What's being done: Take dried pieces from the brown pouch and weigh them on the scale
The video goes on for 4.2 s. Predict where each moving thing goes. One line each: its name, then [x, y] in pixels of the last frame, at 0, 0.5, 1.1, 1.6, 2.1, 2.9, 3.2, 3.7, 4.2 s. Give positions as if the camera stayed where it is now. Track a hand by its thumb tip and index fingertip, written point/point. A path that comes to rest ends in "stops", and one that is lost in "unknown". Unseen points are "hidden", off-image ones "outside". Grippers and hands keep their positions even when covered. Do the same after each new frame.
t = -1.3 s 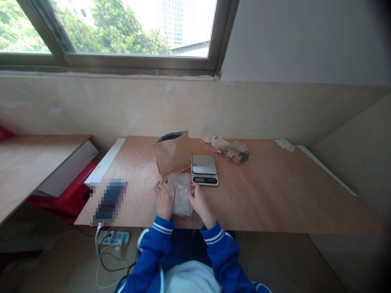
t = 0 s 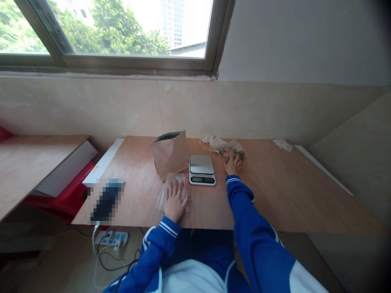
clear zip bag with red seal: [235, 157] [234, 175] [179, 210] [173, 214] [179, 208] [182, 203] [195, 203] [178, 192] [176, 190]

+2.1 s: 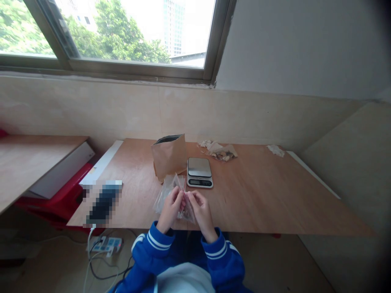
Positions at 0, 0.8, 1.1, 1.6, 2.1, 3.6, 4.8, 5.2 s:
clear zip bag with red seal: [183, 198] [183, 196] [196, 197] [179, 189] [178, 189] [181, 185] [182, 189] [183, 191]
left hand: [185, 190]/[183, 200] [186, 193]/[184, 202] [182, 192]/[180, 203] [171, 183]/[182, 180] [171, 184]/[177, 182] [171, 179]/[176, 179] [172, 180]/[176, 180] unknown
right hand: [188, 193]/[186, 200] [189, 193]/[190, 197] [210, 187]/[212, 190] [192, 186]/[193, 183] [178, 184]/[177, 174] [191, 159]/[194, 153] [170, 145]/[170, 145] [180, 155]/[181, 149]

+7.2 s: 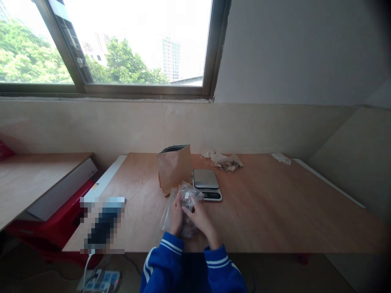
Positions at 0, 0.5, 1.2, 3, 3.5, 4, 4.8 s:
pinch of dried pieces: hidden [194, 198] [173, 147] hidden hidden hidden hidden
pinch of dried pieces: hidden hidden hidden hidden hidden [191, 207] [189, 150]
left hand: [179, 194]/[182, 186] [176, 195]/[183, 195] [176, 194]/[186, 196] [175, 195]/[183, 194] stops
right hand: [183, 207]/[183, 195] [192, 199]/[191, 196] [173, 146]/[168, 145] [184, 218]/[183, 217] [187, 221]/[184, 219] [186, 214]/[181, 210] [185, 153]/[187, 146]

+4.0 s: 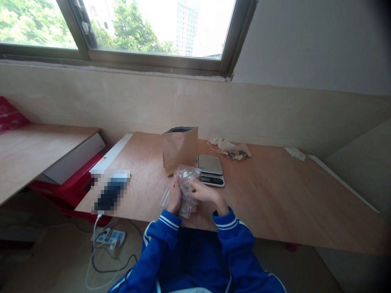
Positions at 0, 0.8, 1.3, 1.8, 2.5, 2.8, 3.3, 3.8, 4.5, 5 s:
clear zip bag with red seal: [188, 182] [189, 185] [190, 187] [191, 190] [195, 187] [187, 192] stops
clear zip bag with red seal: [239, 151] [239, 151] [239, 151] [239, 151] [239, 151] [239, 151] [239, 151] [242, 150] [237, 204] [205, 203]
pinch of dried pieces: [193, 189] [199, 130] [175, 130] hidden hidden hidden hidden hidden hidden hidden
right hand: [188, 195]/[184, 190] [194, 133]/[197, 126] [176, 134]/[172, 129] [196, 173]/[196, 172] [190, 190]/[195, 181] [192, 188]/[195, 182] [231, 162]/[233, 155] [237, 160]/[236, 154] [245, 188]/[246, 188] [228, 180]/[226, 179]

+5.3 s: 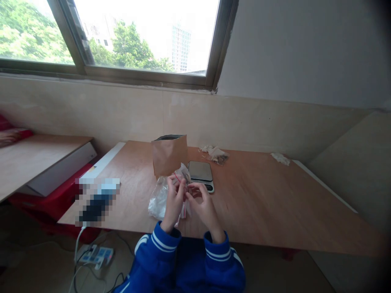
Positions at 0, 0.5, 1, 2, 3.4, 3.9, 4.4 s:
clear zip bag with red seal: [183, 186] [184, 192] [186, 205] [184, 203] [172, 183] stops
left hand: [186, 180]/[181, 180] [188, 188]/[187, 193] [184, 189]/[184, 197] [184, 190]/[184, 199] [166, 179]/[176, 177] [169, 182]/[175, 181] [166, 181]/[172, 179]
right hand: [187, 193]/[187, 188] [189, 188]/[187, 190] [186, 192]/[182, 194] [186, 192]/[185, 198] [185, 173]/[181, 175] [168, 182]/[169, 177] [176, 163]/[174, 163]

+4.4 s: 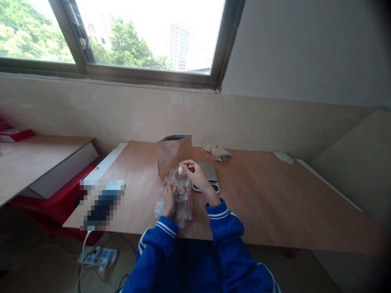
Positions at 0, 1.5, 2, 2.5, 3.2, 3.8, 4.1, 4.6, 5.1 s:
pinch of dried pieces: [185, 169] [172, 137] hidden hidden hidden hidden hidden hidden hidden
right hand: [183, 164]/[180, 164] [166, 135]/[171, 139] [172, 138]/[170, 138] [191, 175]/[188, 175] [174, 198]/[172, 192] [176, 194]/[174, 190] [177, 190]/[177, 186] [175, 193]/[176, 190] [176, 192]/[177, 189]

